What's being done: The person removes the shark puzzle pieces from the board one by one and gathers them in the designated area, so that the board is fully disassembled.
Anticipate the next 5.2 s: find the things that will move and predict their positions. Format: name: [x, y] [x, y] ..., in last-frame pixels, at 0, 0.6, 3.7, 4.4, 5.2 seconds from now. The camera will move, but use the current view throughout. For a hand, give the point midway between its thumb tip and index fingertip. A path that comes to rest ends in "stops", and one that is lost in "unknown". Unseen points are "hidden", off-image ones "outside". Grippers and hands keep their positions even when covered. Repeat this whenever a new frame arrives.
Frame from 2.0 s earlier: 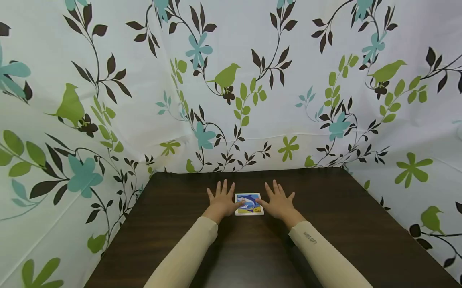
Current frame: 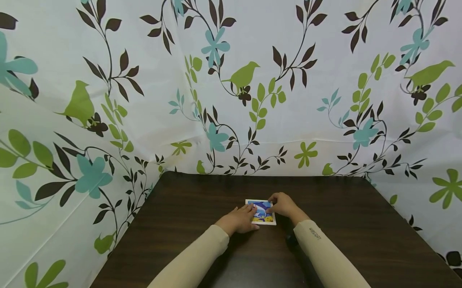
light blue and indigo corner puzzle piece: [268, 204] [268, 205] [355, 225] stops

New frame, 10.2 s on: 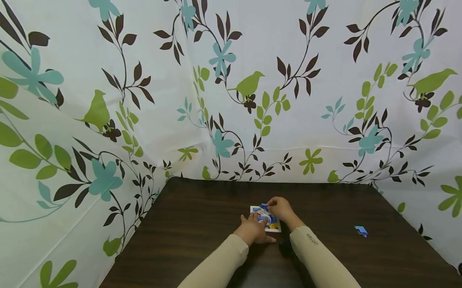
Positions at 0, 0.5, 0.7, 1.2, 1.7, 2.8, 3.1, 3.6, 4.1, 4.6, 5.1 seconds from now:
dark blue edge puzzle piece: [265, 207] [285, 207] [309, 210] [340, 224] [342, 226] stops
right hand: [268, 210] [289, 209] [315, 211] [346, 224] [349, 229] [338, 217] [305, 208] [266, 210] [260, 213] [260, 214] [257, 217]

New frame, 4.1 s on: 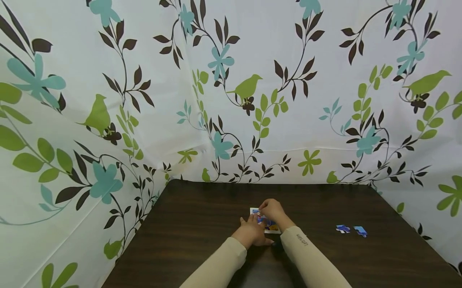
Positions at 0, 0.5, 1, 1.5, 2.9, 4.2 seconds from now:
light blue and white corner puzzle piece: [256, 211] [256, 211] [255, 211] [255, 212] [323, 220] [323, 226]
right hand: [260, 214] [259, 215] [257, 218] [258, 217] [327, 220] [322, 221]

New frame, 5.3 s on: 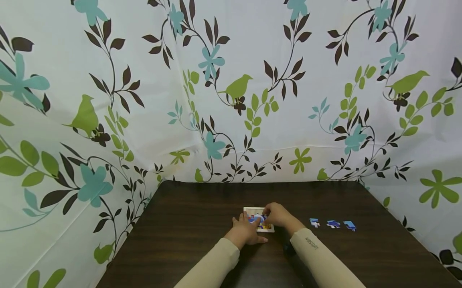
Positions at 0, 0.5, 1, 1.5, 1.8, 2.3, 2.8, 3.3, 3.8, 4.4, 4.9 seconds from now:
blue and purple edge puzzle piece: [266, 218] [265, 218] [265, 217] [264, 217] [266, 215] [321, 216] [360, 241] [357, 240] [359, 242] stops
right hand: [262, 223] [263, 223] [262, 223] [263, 222] [267, 215] [320, 214] [360, 241] [356, 240] [359, 243] [334, 222] [279, 215]

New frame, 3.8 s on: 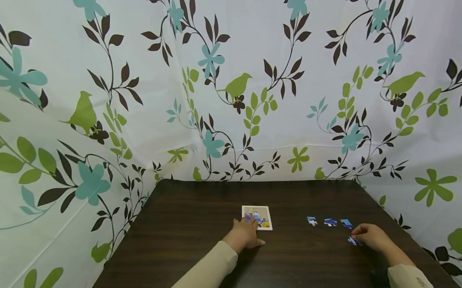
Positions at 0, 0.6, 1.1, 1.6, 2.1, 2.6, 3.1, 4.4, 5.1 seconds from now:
blue and white interior puzzle piece: [256, 217] [256, 217] [256, 217] [256, 217] [256, 216] [256, 217] [255, 217] [311, 215] [340, 236]
right hand: [355, 240] [331, 220] [277, 213] [258, 217] [257, 219] [257, 219] [256, 219] [310, 215] [341, 238]

